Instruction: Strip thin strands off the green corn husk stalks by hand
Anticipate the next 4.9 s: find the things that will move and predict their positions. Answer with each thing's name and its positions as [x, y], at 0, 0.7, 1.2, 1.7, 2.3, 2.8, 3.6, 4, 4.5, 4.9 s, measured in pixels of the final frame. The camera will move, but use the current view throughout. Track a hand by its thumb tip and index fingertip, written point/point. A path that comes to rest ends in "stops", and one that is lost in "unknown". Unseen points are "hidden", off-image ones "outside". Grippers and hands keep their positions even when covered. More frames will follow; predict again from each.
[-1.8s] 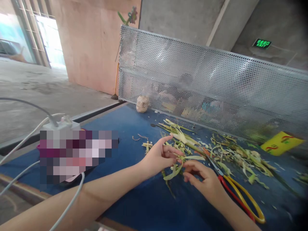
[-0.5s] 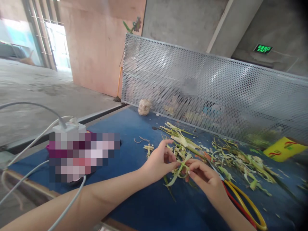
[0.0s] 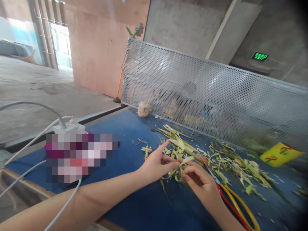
pale green husk strip bundle: [182, 166] [182, 166] [182, 141] [175, 141] [164, 144] [171, 148] [172, 146] stops
left hand: [179, 166]/[168, 141] [181, 166]/[166, 135] [182, 144]/[167, 123] [179, 144]/[157, 125] [169, 143]/[152, 135] [173, 147]/[158, 132] [174, 148]/[163, 131] [175, 148]/[164, 131] [173, 149]/[167, 131] [177, 149]/[167, 132]
right hand: [185, 175]/[184, 179] [185, 170]/[181, 171] [191, 151]/[188, 152] [180, 145]/[180, 140] [168, 156]/[165, 149] [176, 154]/[172, 154] [177, 148]/[176, 150] stops

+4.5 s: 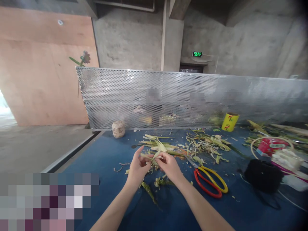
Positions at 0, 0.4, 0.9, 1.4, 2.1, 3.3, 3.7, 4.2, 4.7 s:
pale green husk strip bundle: [154, 157] [153, 158] [154, 156] [149, 155] [149, 157] [153, 164] stops
left hand: [152, 161]/[144, 147] [155, 161]/[144, 147] [155, 159]/[144, 147] [148, 155]/[139, 147] [151, 158]/[141, 149] [156, 168]/[150, 156] [156, 169]/[152, 157] [158, 169]/[155, 158] [155, 168]/[147, 153]
right hand: [156, 159]/[157, 161] [156, 160]/[157, 161] [157, 157]/[158, 160] [155, 163]/[153, 165] [156, 163]/[150, 160] [154, 162]/[153, 165] [155, 161]/[155, 169] [157, 162]/[159, 168] [159, 166]/[158, 168]

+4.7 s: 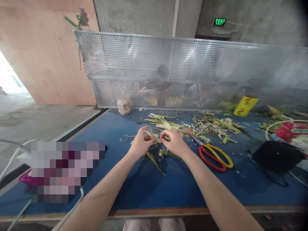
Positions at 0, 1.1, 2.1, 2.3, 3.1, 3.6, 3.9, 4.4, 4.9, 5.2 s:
pale green husk strip bundle: [156, 137] [154, 137] [157, 136] [157, 137] [156, 138] [157, 140] [156, 138] [158, 138] [158, 129] [159, 131]
left hand: [158, 139]/[150, 127] [158, 143]/[147, 123] [162, 143]/[149, 127] [162, 143]/[150, 127] [160, 143]/[156, 131] [160, 143]/[156, 132] [160, 141]/[156, 132] [160, 139]/[155, 131] [150, 132]/[151, 127] [153, 133]/[153, 127]
right hand: [161, 139]/[161, 141] [159, 139]/[151, 134] [160, 136]/[158, 134] [161, 137]/[160, 137] [165, 146]/[162, 146] [165, 147]/[160, 147] [162, 144]/[159, 142] [159, 141]/[158, 132] [163, 133]/[163, 132] [155, 140]/[153, 137]

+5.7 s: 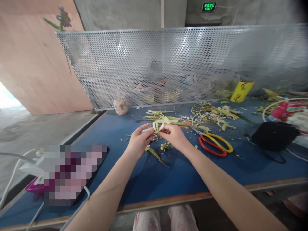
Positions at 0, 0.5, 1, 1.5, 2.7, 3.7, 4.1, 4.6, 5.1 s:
left hand: [154, 129]/[151, 124] [147, 125]/[144, 121] [155, 129]/[152, 123] [162, 132]/[154, 123] [162, 133]/[152, 121] [160, 131]/[151, 123] [158, 130]/[151, 122] [156, 130]/[147, 120] [155, 132]/[145, 119]
right hand: [157, 133]/[155, 133] [159, 141]/[161, 143] [159, 126]/[157, 127] [160, 129]/[163, 131] [159, 128]/[160, 131] [160, 130]/[159, 123] [163, 122]/[164, 118] [154, 138]/[158, 139] [156, 136]/[157, 136]

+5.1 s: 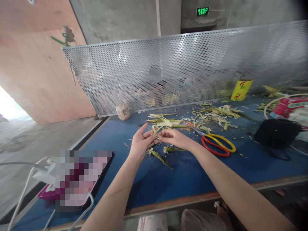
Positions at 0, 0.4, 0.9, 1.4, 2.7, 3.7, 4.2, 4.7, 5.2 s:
pale green husk strip bundle: [157, 132] [160, 133] [161, 132] [163, 131] [159, 134] [159, 131] [162, 132] [162, 135] [164, 130]
left hand: [158, 135]/[147, 123] [161, 138]/[144, 120] [159, 135]/[144, 120] [161, 134]/[148, 124] [157, 133]/[145, 119] [151, 129]/[140, 123] [162, 142]/[153, 131] [168, 149]/[156, 130] [163, 135]/[153, 126]
right hand: [160, 139]/[161, 140] [157, 139]/[158, 135] [160, 133]/[159, 134] [160, 133]/[160, 134] [159, 135]/[158, 138] [158, 134]/[158, 139] [160, 134]/[159, 133] [159, 138]/[158, 135] [162, 130]/[159, 133]

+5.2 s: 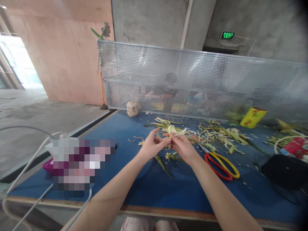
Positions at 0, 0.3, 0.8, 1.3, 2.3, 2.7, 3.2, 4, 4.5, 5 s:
pale green husk strip bundle: [172, 135] [171, 136] [171, 134] [168, 135] [168, 138] [171, 139] [171, 137] [168, 137] [168, 138] [164, 137]
left hand: [170, 139]/[161, 129] [167, 140]/[162, 130] [167, 140]/[164, 126] [168, 141]/[156, 124] [171, 139]/[166, 129] [175, 142]/[172, 133] [170, 136]/[170, 134] [169, 137]/[157, 127] [173, 143]/[166, 131] [170, 138]/[159, 125]

